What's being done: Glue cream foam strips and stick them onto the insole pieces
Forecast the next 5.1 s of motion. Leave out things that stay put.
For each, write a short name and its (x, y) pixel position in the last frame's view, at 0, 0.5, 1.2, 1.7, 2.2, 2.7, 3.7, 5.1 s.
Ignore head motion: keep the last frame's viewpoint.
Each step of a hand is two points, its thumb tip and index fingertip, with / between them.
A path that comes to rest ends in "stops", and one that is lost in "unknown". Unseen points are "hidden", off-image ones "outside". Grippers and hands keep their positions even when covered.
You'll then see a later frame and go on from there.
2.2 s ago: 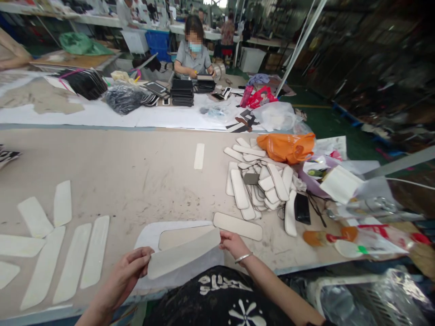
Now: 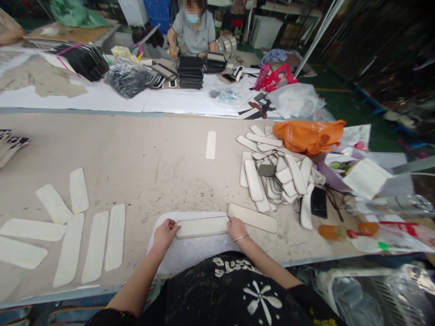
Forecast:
cream foam strip: (202, 226) (202, 227) (203, 227) (202, 227) (202, 226) (202, 227) (201, 228) (214, 201)
beige rounded insole piece: (202, 227) (202, 227) (202, 227) (202, 227) (202, 227) (202, 227) (202, 227) (216, 202)
left hand: (177, 226)/(174, 225) (178, 226)/(174, 225) (176, 228)/(174, 226) (181, 240)/(185, 237) (180, 240)/(185, 237) (180, 240)/(185, 238) (208, 249)/(211, 230) unknown

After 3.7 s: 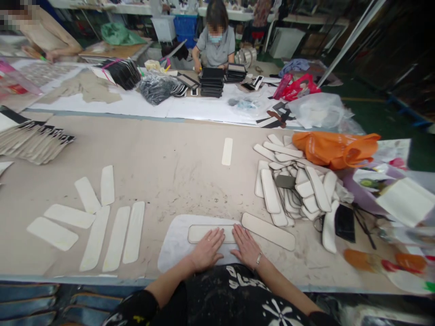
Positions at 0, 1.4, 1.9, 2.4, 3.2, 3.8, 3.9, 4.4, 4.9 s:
cream foam strip: (213, 234) (228, 208) (267, 178) stops
beige rounded insole piece: (213, 235) (229, 209) (267, 178) stops
cream foam strip: (227, 151) (227, 151) (227, 151) (227, 151) (227, 150) (237, 154) (240, 165) (241, 237) (233, 236)
beige rounded insole piece: (268, 232) (268, 232) (253, 225) (223, 233) (238, 233) (238, 229) (232, 231) stops
right hand: (233, 250)/(232, 230) (253, 218)/(254, 222) (272, 236)/(270, 223) (243, 230)/(238, 225) (261, 228)/(257, 223) (264, 224)/(260, 217) (268, 216)/(264, 210) (265, 219)/(257, 219) (261, 232)/(262, 229)

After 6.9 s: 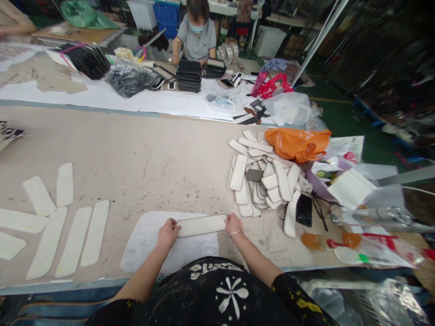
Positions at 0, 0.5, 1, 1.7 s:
left hand: (178, 226)/(177, 224) (179, 225)/(176, 224) (179, 225)/(177, 225) (206, 242)/(204, 223)
right hand: (228, 221)/(228, 219) (222, 220)/(224, 213) (212, 233)/(213, 215) (218, 232)/(217, 214)

